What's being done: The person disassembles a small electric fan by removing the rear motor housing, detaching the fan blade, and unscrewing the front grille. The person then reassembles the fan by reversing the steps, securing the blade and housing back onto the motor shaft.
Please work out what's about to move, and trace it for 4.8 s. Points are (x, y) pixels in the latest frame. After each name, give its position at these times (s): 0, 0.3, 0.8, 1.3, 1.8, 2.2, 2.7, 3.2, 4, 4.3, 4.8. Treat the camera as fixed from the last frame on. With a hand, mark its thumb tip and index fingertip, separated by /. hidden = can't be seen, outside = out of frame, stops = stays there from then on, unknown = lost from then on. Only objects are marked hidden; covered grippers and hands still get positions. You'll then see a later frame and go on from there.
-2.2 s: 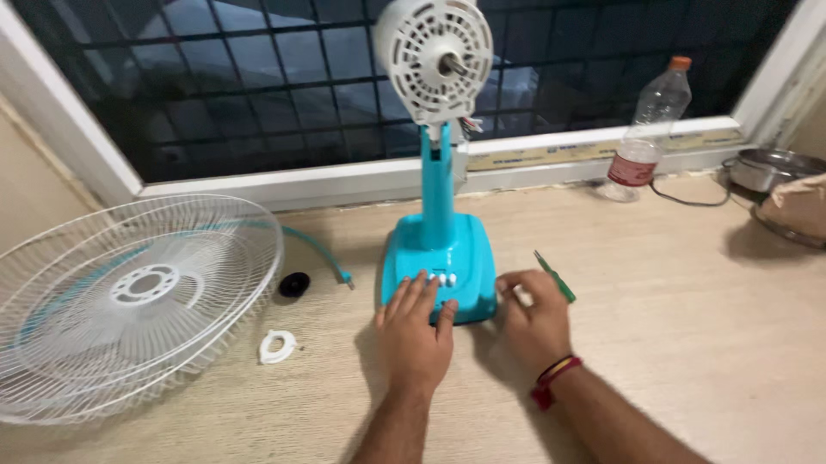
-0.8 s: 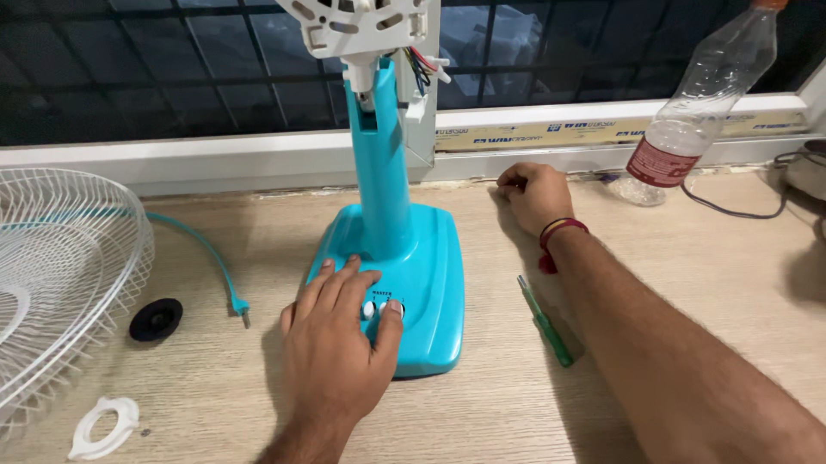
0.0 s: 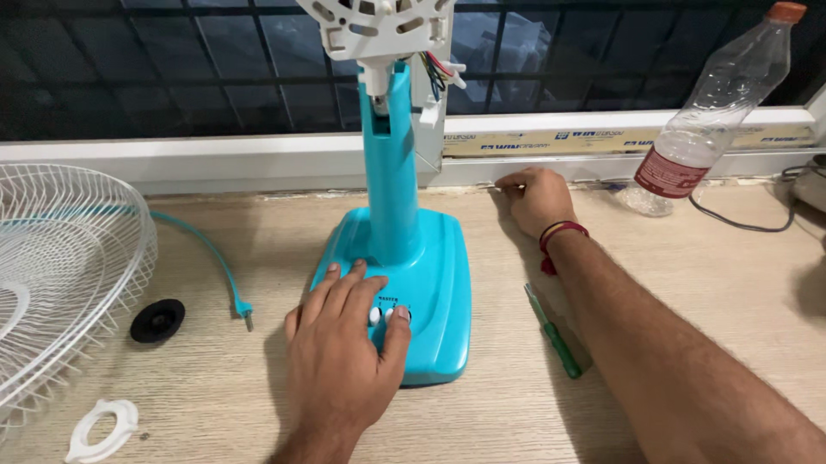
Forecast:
turquoise table fan body with white motor: (391, 180) (391, 180) (391, 180) (391, 180) (391, 180) (402, 243) (399, 234) (396, 205) (378, 221) (399, 220) (411, 206)
left hand: (397, 312)/(379, 282) (395, 315)/(376, 282) (373, 303)/(370, 281) (358, 330)/(354, 284) (227, 163)/outside unknown
right hand: (511, 187)/(499, 183) (517, 190)/(500, 178) (525, 219)/(504, 204) (380, 313)/(380, 267) (420, 402)/(400, 347) outside outside (572, 312)/(563, 301) (684, 331)/(696, 306) (358, 389)/(443, 305) (363, 251)/(425, 190)

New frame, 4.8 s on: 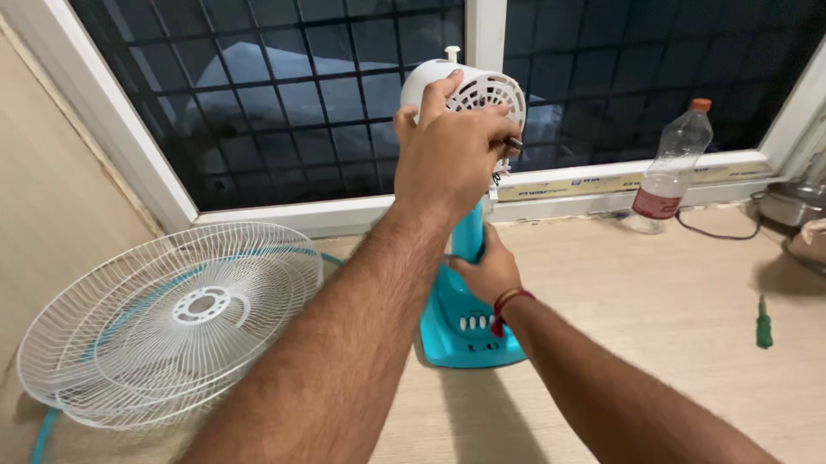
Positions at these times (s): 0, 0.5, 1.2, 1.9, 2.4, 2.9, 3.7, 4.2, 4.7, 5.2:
turquoise table fan body with white motor: (469, 235) (509, 210) (535, 254) (519, 258) (527, 260) (526, 258) (521, 258) stops
left hand: (512, 148)/(517, 140) (456, 113)/(462, 115) (427, 241)/(422, 236) (427, 243)/(422, 240) (428, 245)/(424, 242) (428, 244)/(426, 241) (429, 244)/(425, 242) (429, 245)/(424, 242) (430, 248)/(425, 245) (431, 264)/(428, 255)
right hand: (446, 259)/(477, 225) (520, 235)/(515, 199) (566, 269)/(535, 244) (505, 238)/(496, 235) (508, 243)/(491, 237) (511, 222)/(491, 210) (496, 235)/(498, 239) (503, 235)/(491, 233) (499, 224)/(484, 218) (501, 232)/(481, 212)

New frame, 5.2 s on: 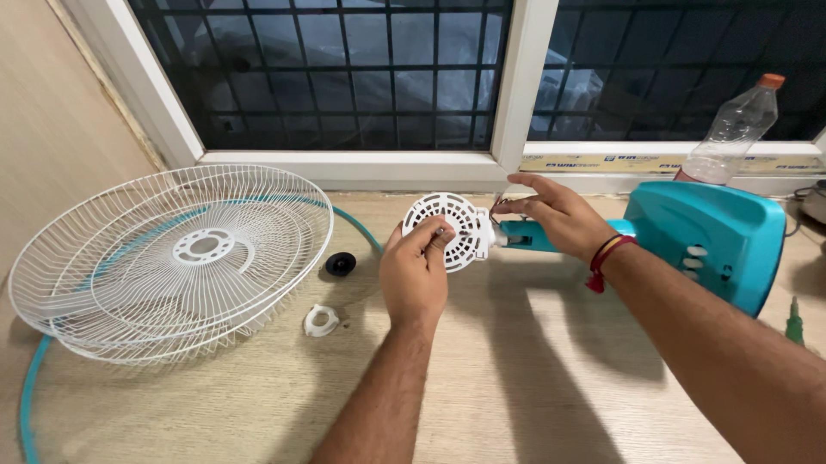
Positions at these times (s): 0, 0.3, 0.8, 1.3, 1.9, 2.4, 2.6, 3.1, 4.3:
turquoise table fan body with white motor: (539, 236) (543, 246) (552, 244) (553, 243) (569, 246) stops
left hand: (448, 231)/(445, 221) (446, 272)/(452, 261) (448, 296)/(459, 284) (474, 312)/(456, 274) (435, 322)/(419, 271) (432, 314)/(427, 283) (434, 319)/(438, 285) (441, 308)/(444, 282) (457, 292)/(415, 241)
right hand: (527, 203)/(507, 180) (537, 221)/(517, 199) (521, 232)/(523, 222) (521, 220)/(520, 215) (482, 297)/(479, 298) (477, 306)/(475, 302) (475, 307)/(473, 298) (467, 316)/(459, 294) (469, 270)/(469, 251)

